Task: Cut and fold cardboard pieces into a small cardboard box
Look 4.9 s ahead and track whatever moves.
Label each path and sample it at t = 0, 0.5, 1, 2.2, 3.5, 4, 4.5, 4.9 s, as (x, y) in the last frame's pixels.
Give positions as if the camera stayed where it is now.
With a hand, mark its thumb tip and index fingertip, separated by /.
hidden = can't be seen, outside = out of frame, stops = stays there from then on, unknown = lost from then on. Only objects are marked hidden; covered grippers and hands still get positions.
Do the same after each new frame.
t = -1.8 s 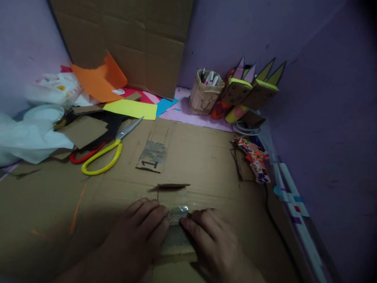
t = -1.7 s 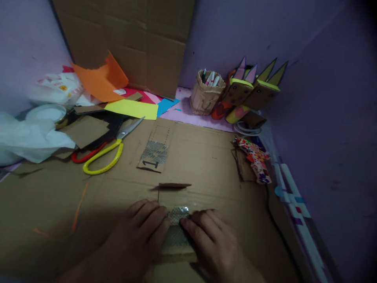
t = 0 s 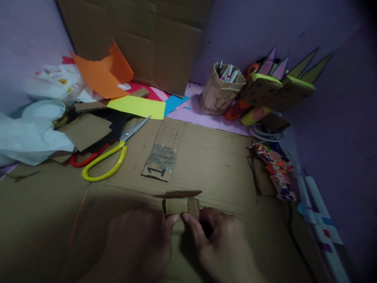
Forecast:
creased brown cardboard strip: (181, 204) (182, 206) (181, 201) (177, 221) (184, 225) (187, 217) (192, 236) (188, 228)
right hand: (188, 213)/(200, 239) (186, 211)/(201, 218) (180, 260)/(180, 218) (200, 254)/(180, 231) (197, 257)/(202, 201) (197, 223)/(194, 230) (191, 224)/(191, 236) (189, 226)/(191, 237)

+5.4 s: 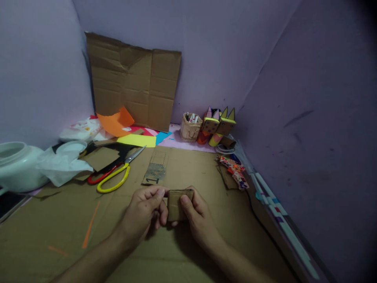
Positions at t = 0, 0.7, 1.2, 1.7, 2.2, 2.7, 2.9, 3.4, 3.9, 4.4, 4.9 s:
creased brown cardboard strip: (178, 205) (174, 207) (173, 211) (175, 214) (180, 215) (177, 199) (177, 198) (176, 206) (173, 200) (184, 215) (181, 207)
left hand: (169, 188)/(171, 197) (179, 208)/(174, 205) (175, 210)/(159, 228) (174, 210)/(169, 227) (178, 204)/(170, 225) (174, 190)/(181, 193) (171, 190)/(181, 188) (165, 206)/(181, 195) (168, 190)/(178, 183) (172, 206)/(186, 200) (169, 204)/(182, 192)
right hand: (181, 196)/(180, 202) (178, 208)/(172, 206) (174, 219)/(168, 229) (176, 219)/(172, 226) (187, 200)/(187, 216) (182, 209)/(186, 188) (182, 209)/(189, 201) (187, 224)/(189, 219) (182, 204)/(189, 207) (185, 205)/(188, 195) (181, 206)/(177, 204)

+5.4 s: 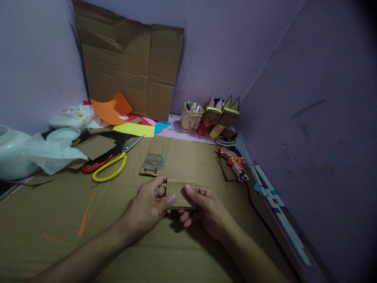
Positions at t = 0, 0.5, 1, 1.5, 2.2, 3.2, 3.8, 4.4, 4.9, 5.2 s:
creased brown cardboard strip: (180, 195) (178, 199) (174, 209) (189, 187) (183, 188) (178, 199) (176, 204) (179, 197) (188, 203) (185, 205)
left hand: (182, 196)/(178, 185) (172, 190)/(162, 206) (170, 184)/(161, 204) (173, 191)/(178, 168) (170, 177)/(174, 176) (170, 189)/(170, 176) (171, 195)/(171, 189) (172, 196)/(177, 192) (178, 212)/(187, 205) (175, 201)/(175, 202)
right hand: (183, 186)/(176, 199) (171, 200)/(175, 210) (183, 188)/(189, 209) (195, 170)/(186, 183) (183, 190)/(186, 185) (187, 207)/(193, 210) (180, 213)/(187, 220) (182, 204)/(192, 204) (179, 197)/(188, 196) (185, 187)/(192, 197)

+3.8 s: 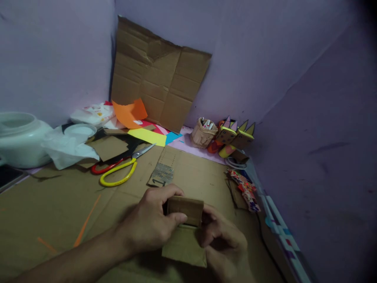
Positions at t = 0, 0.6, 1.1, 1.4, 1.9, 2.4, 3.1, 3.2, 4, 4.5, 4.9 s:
creased brown cardboard strip: (186, 228) (189, 220) (198, 229) (193, 230) (210, 195) (216, 190) stops
cardboard strip marked 1: (163, 171) (163, 171) (163, 171) (163, 171) (166, 170) (184, 201) (183, 209) (183, 213) (183, 209) (184, 207) (182, 205)
left hand: (181, 216)/(182, 209) (183, 217)/(187, 213) (188, 239)/(198, 232) (184, 223)/(183, 225) (157, 182)/(165, 173) (170, 228)/(181, 216) (162, 219)/(178, 216) (166, 223)/(175, 226) (172, 216)/(163, 227) (172, 216)/(163, 228) (172, 199)/(168, 208)
right hand: (193, 242)/(201, 253) (194, 231)/(205, 232) (191, 221)/(199, 221) (197, 210)/(202, 222) (218, 186)/(216, 186) (206, 230)/(197, 217) (197, 233)/(187, 215) (198, 235)/(187, 222) (191, 217)/(197, 230) (190, 213)/(194, 224) (190, 215)/(189, 199)

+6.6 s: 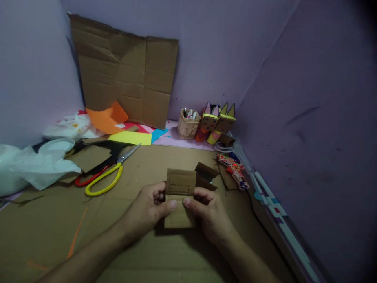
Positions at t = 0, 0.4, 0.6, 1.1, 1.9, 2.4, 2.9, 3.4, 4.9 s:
cardboard strip marked 1: (180, 198) (182, 212) (180, 206) (185, 201) (180, 210) (181, 205) (181, 222) (181, 220) (180, 205)
left hand: (181, 203)/(183, 195) (172, 204)/(180, 198) (164, 207)/(176, 204) (175, 191)/(177, 176) (184, 216)/(178, 228) (182, 210)/(174, 224) (177, 206)/(175, 220) (179, 204)/(173, 218) (154, 189)/(171, 182)
right hand: (183, 202)/(182, 197) (187, 205)/(187, 198) (196, 195)/(182, 189) (187, 198)/(178, 193) (183, 200)/(183, 206) (190, 194)/(183, 198) (188, 205)/(186, 219) (189, 201)/(186, 210) (189, 206)/(196, 201)

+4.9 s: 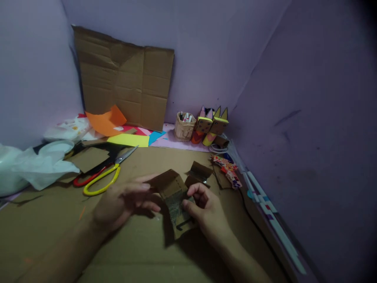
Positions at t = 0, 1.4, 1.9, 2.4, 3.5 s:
creased brown cardboard strip: (199, 175) (199, 175) (199, 175) (179, 198) (179, 194)
cardboard strip marked 1: (175, 201) (173, 175) (183, 181) (182, 183) (180, 180)
left hand: (149, 185)/(166, 180) (159, 190)/(162, 168) (172, 191)/(175, 166) unknown
right hand: (183, 202)/(190, 197) (194, 205)/(199, 194) (202, 203)/(203, 178) (193, 207)/(198, 182) (188, 201)/(191, 173)

